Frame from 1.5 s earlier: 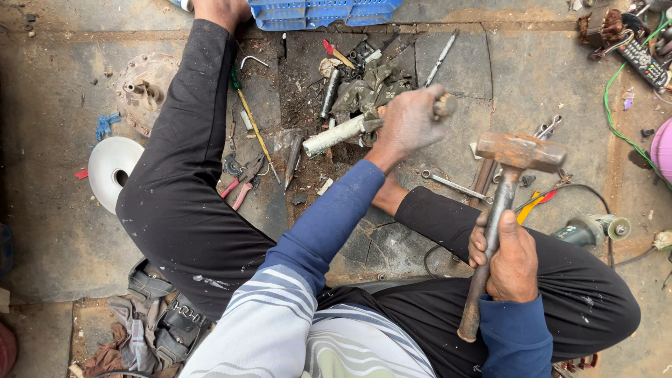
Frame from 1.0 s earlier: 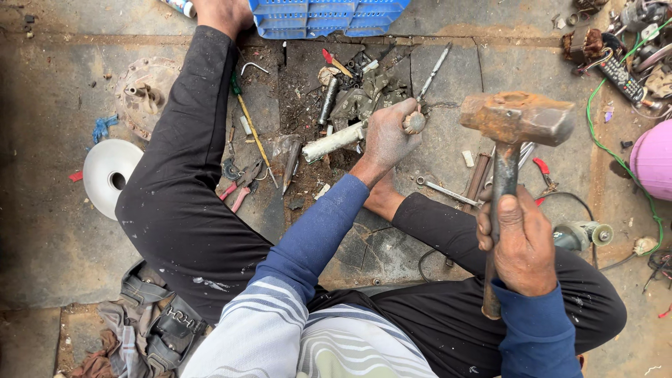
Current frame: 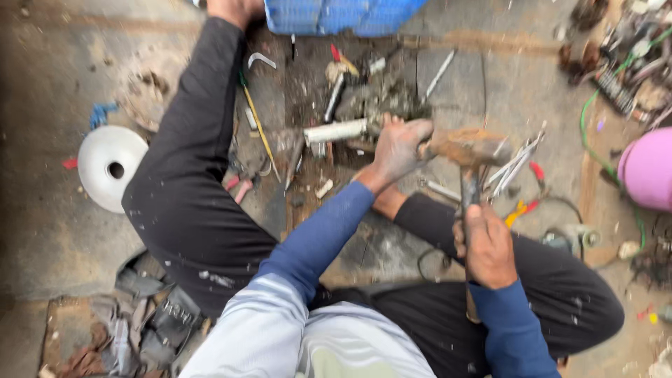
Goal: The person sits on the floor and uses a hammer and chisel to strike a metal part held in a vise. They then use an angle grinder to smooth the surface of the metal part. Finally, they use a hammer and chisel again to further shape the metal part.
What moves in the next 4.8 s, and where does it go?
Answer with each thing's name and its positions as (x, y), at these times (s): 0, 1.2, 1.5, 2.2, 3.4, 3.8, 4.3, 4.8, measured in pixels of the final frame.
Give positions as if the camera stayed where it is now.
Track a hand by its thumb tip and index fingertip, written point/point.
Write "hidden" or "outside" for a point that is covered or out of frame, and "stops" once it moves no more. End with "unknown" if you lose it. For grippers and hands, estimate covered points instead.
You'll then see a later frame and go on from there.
rusty lump hammer: (469, 189) (465, 208) (465, 207) (476, 201) (501, 162) (483, 174) (481, 177) (483, 185)
steel chisel: (412, 144) (387, 95) (391, 92) (407, 103) (373, 99) (378, 100) (397, 104) (418, 101)
left hand: (437, 151)/(428, 138) (409, 101)/(402, 95) (411, 100)/(407, 89) (415, 108)/(414, 107) (396, 98)/(383, 103) (399, 100)/(385, 104) (409, 107)/(409, 106) (427, 105)/(430, 99)
right hand: (476, 211)/(458, 223) (471, 223)/(448, 237) (470, 222)/(448, 235) (481, 217)/(458, 229) (502, 178)/(485, 194) (484, 189)/(475, 207) (483, 192)/(470, 209) (485, 198)/(471, 214)

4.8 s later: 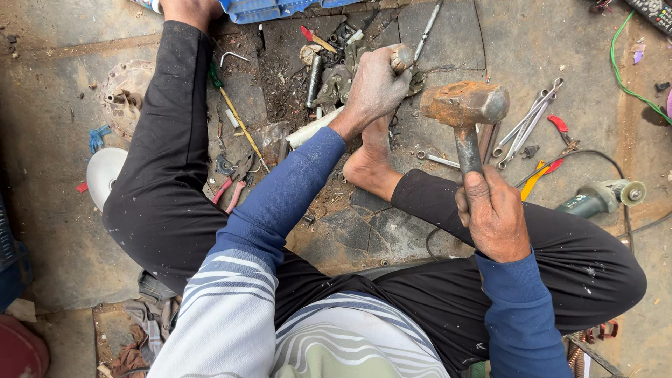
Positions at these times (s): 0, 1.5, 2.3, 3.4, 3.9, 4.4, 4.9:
rusty lump hammer: (469, 154) (434, 184) (436, 194) (460, 184) (462, 181) (458, 182) (453, 182)
steel chisel: (393, 68) (296, 148) (304, 148) (376, 150) (381, 151) (367, 159) (374, 150)
white metal tube: (316, 128) (335, 130) (338, 134) (330, 139) stops
left hand: (404, 70)/(406, 63) (346, 132)/(330, 118) (335, 153)/(326, 134) (414, 162)/(391, 154) (416, 166)/(407, 163) (401, 172)/(387, 176) (405, 161)/(395, 159)
right hand: (471, 170)/(461, 188) (437, 197)/(428, 213) (441, 210)/(429, 223) (465, 198)/(449, 211) (468, 196)/(452, 209) (462, 197)/(448, 211) (457, 198)/(445, 212)

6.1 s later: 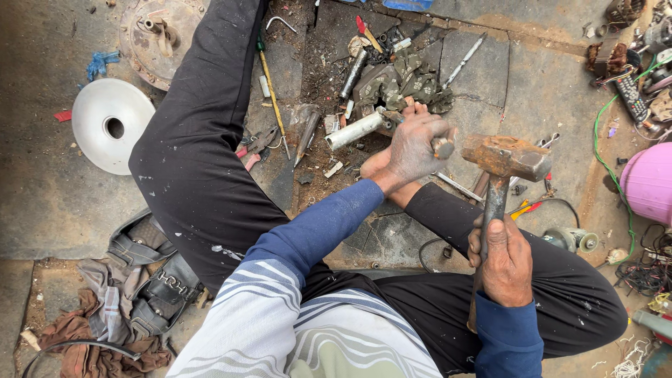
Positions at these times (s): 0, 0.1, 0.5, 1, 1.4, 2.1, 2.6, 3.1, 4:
rusty lump hammer: (497, 200) (495, 201) (482, 191) (475, 212) (474, 245) (461, 246) (456, 232) (456, 224) (471, 218)
steel chisel: (418, 133) (418, 128) (415, 122) (382, 92) (304, 138) (307, 134) (324, 132) (340, 104) (414, 118)
left hand: (454, 132)/(443, 138) (453, 126)/(441, 133) (441, 126)/(436, 119) (418, 78)/(411, 90) (355, 138)/(345, 125) (347, 139)/(343, 128) (371, 125)/(365, 101) (385, 101)/(382, 83) (444, 115)/(435, 113)
right hand: (498, 218)/(476, 226) (496, 220)/(475, 227) (482, 208)/(468, 219) (475, 233)/(457, 241) (474, 265)/(453, 269) (463, 264)/(443, 267) (458, 252)/(439, 258) (457, 242)/(440, 252) (474, 237)/(451, 243)

